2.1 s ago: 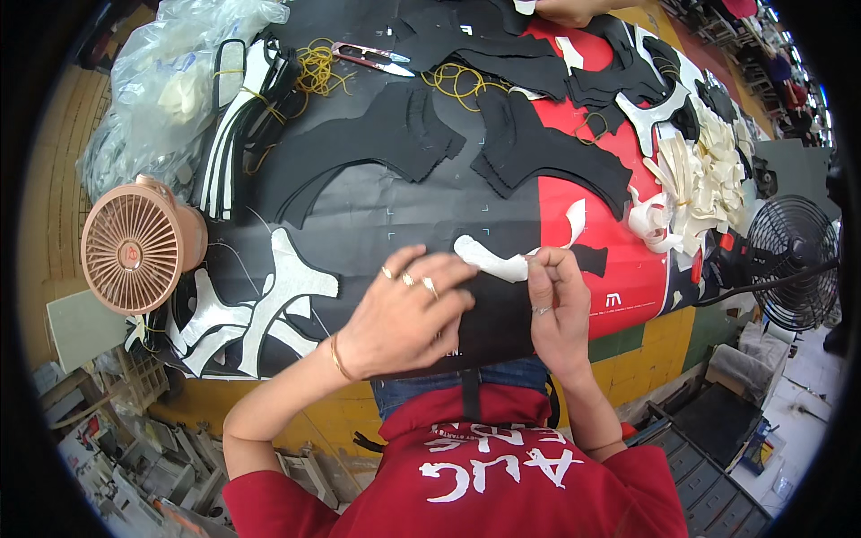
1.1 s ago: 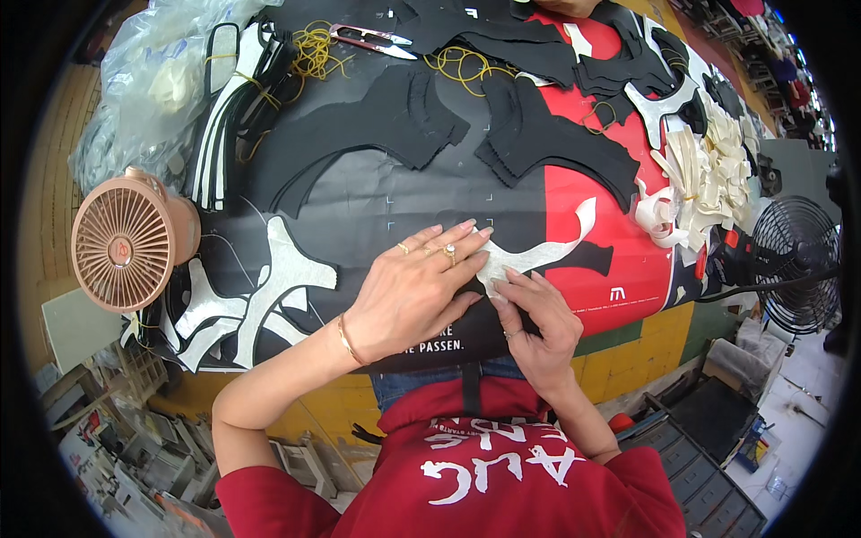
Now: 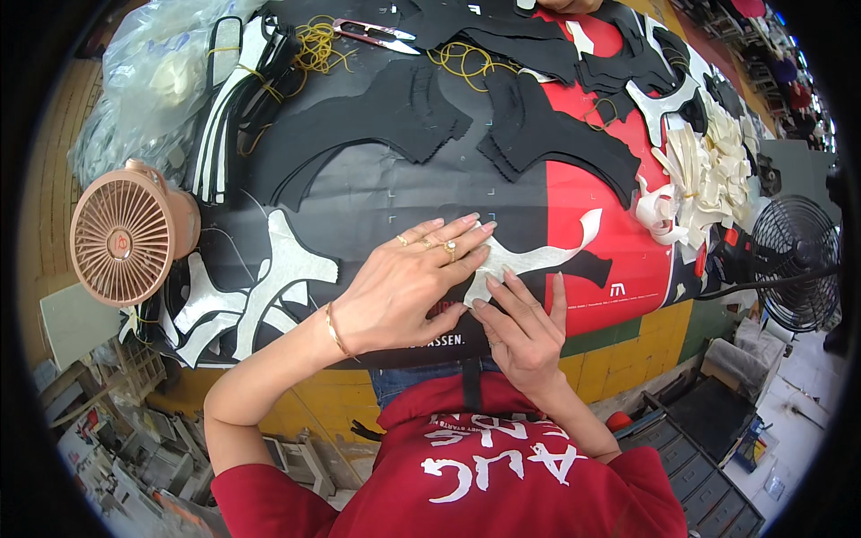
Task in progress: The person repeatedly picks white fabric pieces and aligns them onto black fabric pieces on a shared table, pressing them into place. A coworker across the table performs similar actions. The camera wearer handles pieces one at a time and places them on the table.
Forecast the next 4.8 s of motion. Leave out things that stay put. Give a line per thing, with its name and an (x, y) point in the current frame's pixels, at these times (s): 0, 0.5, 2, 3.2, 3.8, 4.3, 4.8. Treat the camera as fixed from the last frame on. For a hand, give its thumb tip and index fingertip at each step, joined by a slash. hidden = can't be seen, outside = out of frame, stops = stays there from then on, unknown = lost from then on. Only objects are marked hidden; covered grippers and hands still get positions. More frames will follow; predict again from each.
white Y-shaped fabric piece: (509, 261) (506, 261) (506, 283) (515, 277) (510, 278) (500, 282) (502, 281)
black Y-shaped fabric piece: (572, 265) (572, 265) (515, 290) (529, 283) (531, 279) (554, 260) (558, 261)
left hand: (456, 303)/(480, 250) (452, 312)/(482, 250) (519, 350)/(513, 278) (526, 372)/(502, 270) (529, 364)/(515, 272) (542, 350)/(544, 272) unknown
right hand: (480, 317)/(479, 305) (465, 337)/(470, 309) (551, 259)/(608, 213) (560, 267)/(570, 267) (554, 267)/(565, 269) (590, 262)/(595, 269) (584, 261)/(592, 267)

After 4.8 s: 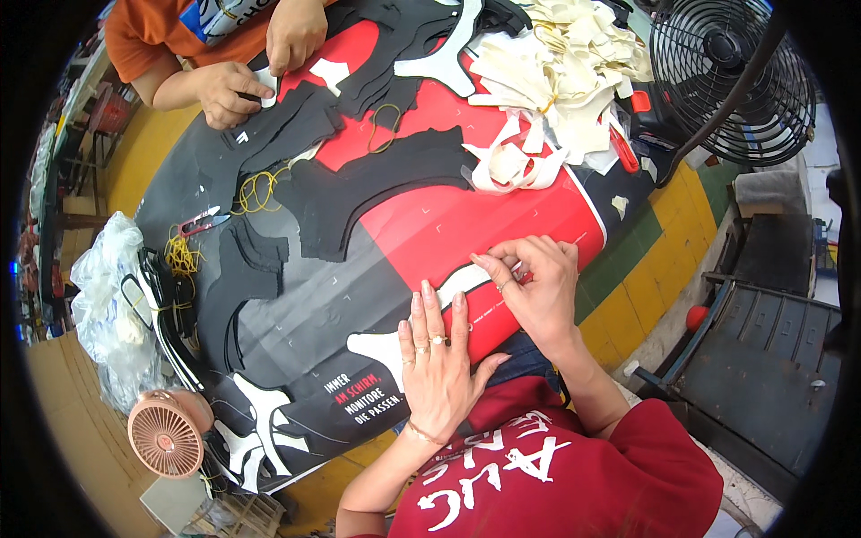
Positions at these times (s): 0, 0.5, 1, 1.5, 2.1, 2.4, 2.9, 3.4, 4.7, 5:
white Y-shaped fabric piece: (410, 330) (407, 330) (396, 329) (355, 397) (243, 402) stops
black Y-shaped fabric piece: (447, 282) (446, 278) (400, 331) (357, 406) hidden hidden hidden hidden hidden hidden
white Y-shaped fabric piece: (509, 163) (509, 163) (509, 163) (509, 163) (509, 163) (509, 163) (525, 185) (529, 204) (436, 339) (473, 328)
right hand: (479, 261)/(494, 258) (484, 254)/(506, 242) (522, 223)/(525, 213) (471, 243)/(474, 233) (354, 209)/(356, 169) (413, 221)/(418, 185) (537, 228)/(550, 213) (537, 234)/(531, 219) (444, 298)/(442, 294) (462, 281)/(464, 272)

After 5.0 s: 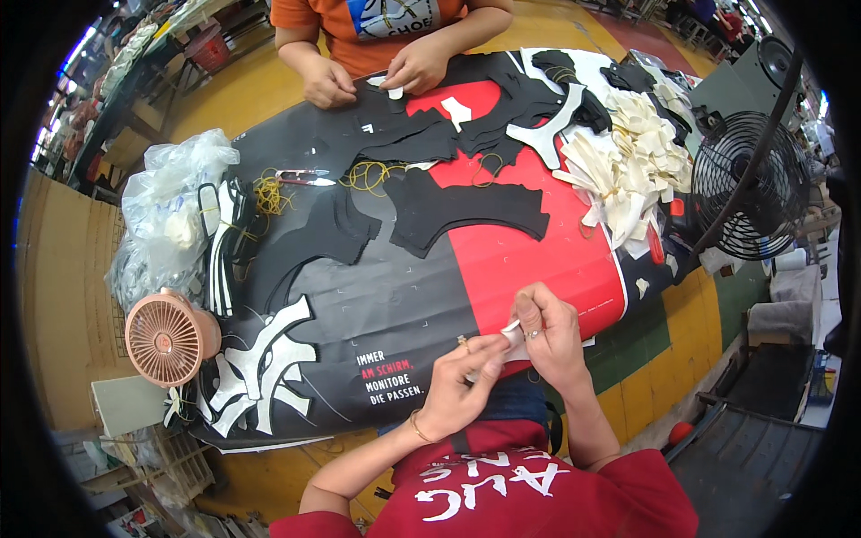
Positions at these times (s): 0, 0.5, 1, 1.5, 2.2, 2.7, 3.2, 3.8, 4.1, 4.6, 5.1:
white Y-shaped fabric piece: (513, 339) (494, 336) (478, 354) (533, 330) (553, 410) (446, 354) (415, 347) stops
black Y-shaped fabric piece: (444, 204) (444, 204) (444, 204) (445, 205) (520, 327) (418, 328) (422, 325) stops
left hand: (499, 354)/(503, 340) (487, 353)/(496, 359) (466, 354)/(477, 379) (431, 234)/(420, 214) (483, 320)/(486, 307) (398, 353)/(386, 330) (407, 393)/(399, 370) (408, 392)/(402, 371) (407, 391)/(402, 369) (406, 390)/(407, 364) (406, 389)/(409, 362)
right hand: (514, 300)/(513, 300) (499, 321)/(496, 325) (498, 344)/(496, 318) (540, 311)/(543, 313) (557, 385)/(547, 379) (456, 338)/(452, 328) (431, 344)/(417, 330) (444, 337)/(423, 331) stops

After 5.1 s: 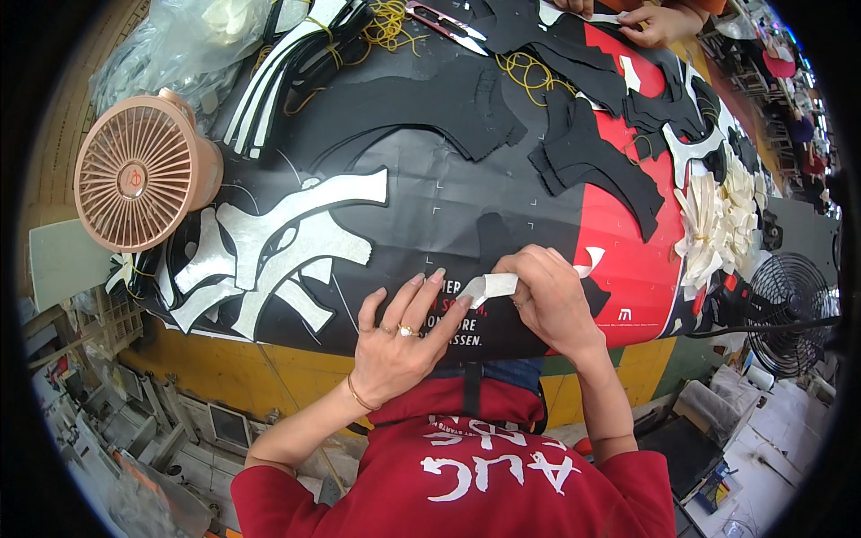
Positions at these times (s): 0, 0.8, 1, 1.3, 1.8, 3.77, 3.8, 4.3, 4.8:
white Y-shaped fabric piece: (491, 286) (494, 281) (492, 281) (500, 279) (509, 274) (570, 266) (571, 266) (575, 262) (588, 285)
black Y-shaped fabric piece: (494, 258) (493, 250) (493, 250) (491, 241) (493, 229) (505, 284) (506, 283) (507, 279) (555, 266)
left hand: (440, 326)/(465, 300) (436, 332)/(466, 300) (438, 332)/(464, 301) (439, 332)/(464, 303) (442, 327)/(472, 299) (492, 335)/(500, 257) (492, 336)/(501, 258) (492, 337)/(501, 260) (532, 351)/(545, 271)
right hand: (516, 284)/(501, 271) (507, 277)/(502, 268) (500, 280)/(499, 266) (499, 270)/(514, 259) (500, 252)/(529, 244) (541, 283)/(567, 287) (545, 282)/(571, 288) (552, 275)/(571, 283) (572, 277)/(598, 259)

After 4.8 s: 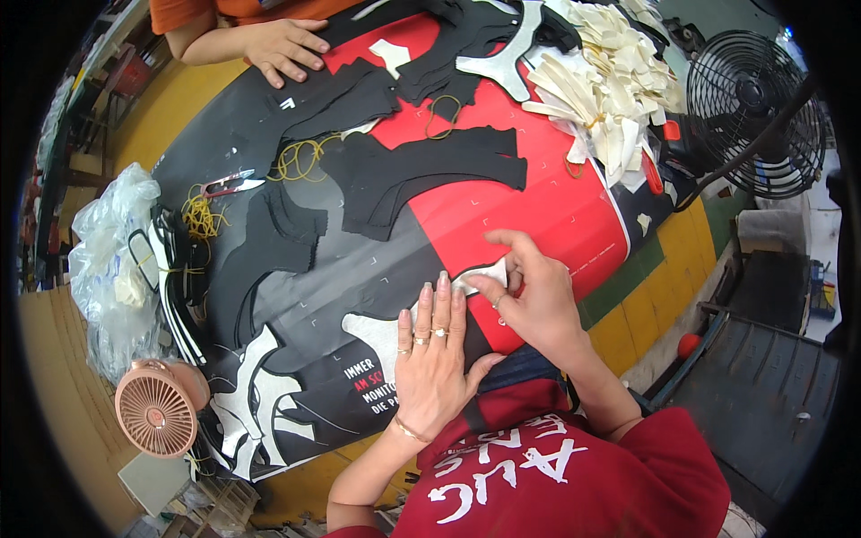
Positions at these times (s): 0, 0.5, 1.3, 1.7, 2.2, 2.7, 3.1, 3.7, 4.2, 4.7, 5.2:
white Y-shaped fabric piece: (397, 336) (397, 336) (405, 354) (232, 391) stops
black Y-shaped fabric piece: (457, 277) (456, 275) (417, 346) hidden hidden hidden hidden hidden hidden hidden hidden
black Y-shaped fabric piece: (397, 164) (397, 164) (397, 164) (399, 167) (396, 173) (409, 291) (441, 286) (400, 300) stops
white Y-shaped fabric piece: hidden hidden hidden hidden hidden hidden (622, 155) (516, 293) (462, 320) (460, 328) (450, 328)
left hand: (498, 356)/(454, 287) (497, 356)/(452, 290) (393, 367)/(380, 359) (240, 398)/(205, 383) (351, 364)/(328, 341) (387, 380)/(379, 364) (454, 339)/(431, 288) (501, 287)/(456, 240) (438, 302)/(433, 289) (436, 317)/(450, 321) (431, 343)/(401, 309)
right hand: (476, 277)/(494, 240) (498, 266)/(514, 233) (450, 201)/(457, 177) (388, 189)/(390, 154) (386, 167)/(397, 157) (416, 258)/(418, 234) (620, 163)/(629, 150) (547, 289)/(558, 278) (529, 311)/(537, 263) (473, 329)/(471, 295) (435, 339)/(426, 274)

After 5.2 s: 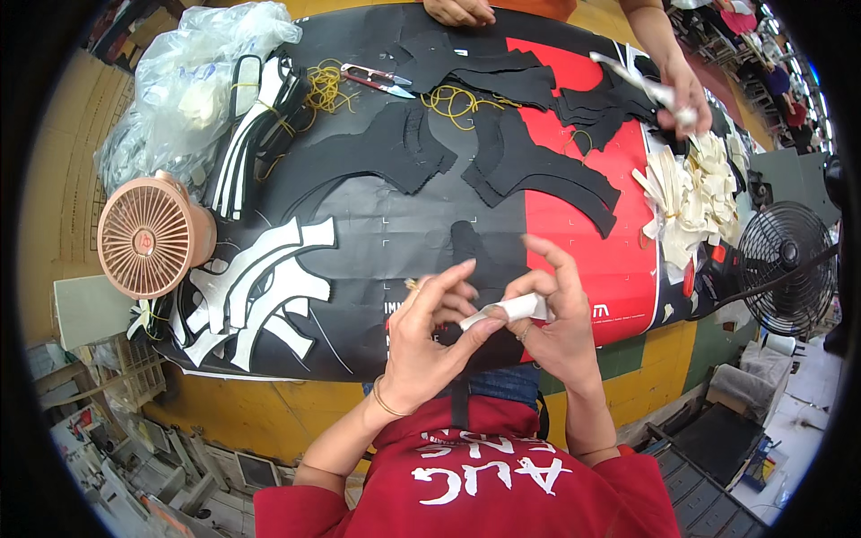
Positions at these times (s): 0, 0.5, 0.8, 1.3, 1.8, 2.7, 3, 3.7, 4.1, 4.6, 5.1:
black Y-shaped fabric piece: (474, 269) (474, 269) (470, 262) (476, 266) (474, 265) (474, 255) (471, 253) (466, 238) (465, 239) (457, 241) (455, 238)
white Y-shaped fabric piece: (511, 309) (498, 298) (481, 281) (482, 298) (480, 300) (473, 281) (472, 280) (474, 267) (473, 268) (471, 272) (465, 272)
left hand: (487, 315)/(477, 272) (459, 324)/(454, 298) (439, 340)/(439, 318) (439, 342)/(447, 316) (440, 336)/(445, 304) (438, 341)/(446, 312) (438, 341)/(444, 312) (484, 357)/(473, 297) (485, 358)/(472, 298) (441, 295)/(460, 272) (430, 270)/(454, 243)
right hand: (490, 314)/(516, 254) (479, 307)/(476, 294) (473, 293)/(470, 283) (478, 307)/(470, 296) (481, 306)/(469, 293) (483, 275)/(489, 262) (472, 275)/(484, 269) (472, 258)/(495, 250) (468, 262)/(494, 254) (469, 262)/(497, 244) (465, 264)/(496, 245)

